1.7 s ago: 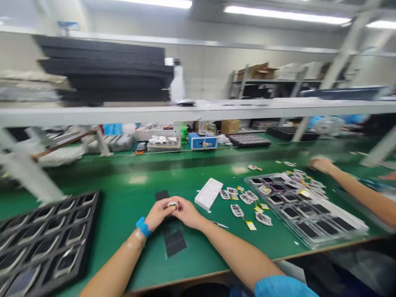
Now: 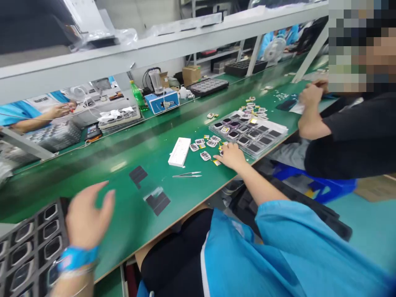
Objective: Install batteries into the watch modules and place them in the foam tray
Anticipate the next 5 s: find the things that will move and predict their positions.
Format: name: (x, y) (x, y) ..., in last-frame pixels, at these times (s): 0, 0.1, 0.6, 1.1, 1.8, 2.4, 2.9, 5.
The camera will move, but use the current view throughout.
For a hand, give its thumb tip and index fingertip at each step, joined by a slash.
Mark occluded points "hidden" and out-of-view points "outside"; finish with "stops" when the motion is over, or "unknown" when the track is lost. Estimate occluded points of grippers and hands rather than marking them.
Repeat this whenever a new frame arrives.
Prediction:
white watch module with yellow battery: (205, 156) (205, 156) (202, 137) (196, 109) (167, 23) hidden hidden hidden
white watch module with yellow battery: (222, 150) (221, 150) (217, 147) (214, 145) outside (186, 18) hidden hidden
white watch module with yellow battery: (216, 139) (216, 139) (216, 139) (216, 139) (216, 139) (216, 139) (216, 139) outside
white watch module with yellow battery: (200, 142) (200, 142) (200, 142) (200, 142) (200, 142) (200, 142) hidden (159, 34)
left hand: (133, 185)/(131, 175) (165, 176)/(164, 166) (211, 159)/(210, 152) (199, 110)/(202, 104) (166, 22)/(166, 29) (174, 21)/(169, 30) (209, 104)/(209, 101) (160, 35)/(155, 34)
right hand: (218, 155)/(223, 150) (218, 154)/(223, 151) (211, 146)/(214, 142) (216, 150)/(212, 148) outside (185, 20)/(194, 24) (209, 65)/(201, 66) outside

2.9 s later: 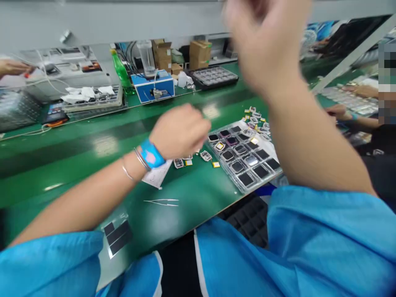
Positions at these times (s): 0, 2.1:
white watch module with yellow battery: (206, 156) outside
left hand: (200, 128)/(202, 120) outside
right hand: (209, 67)/(199, 62) outside

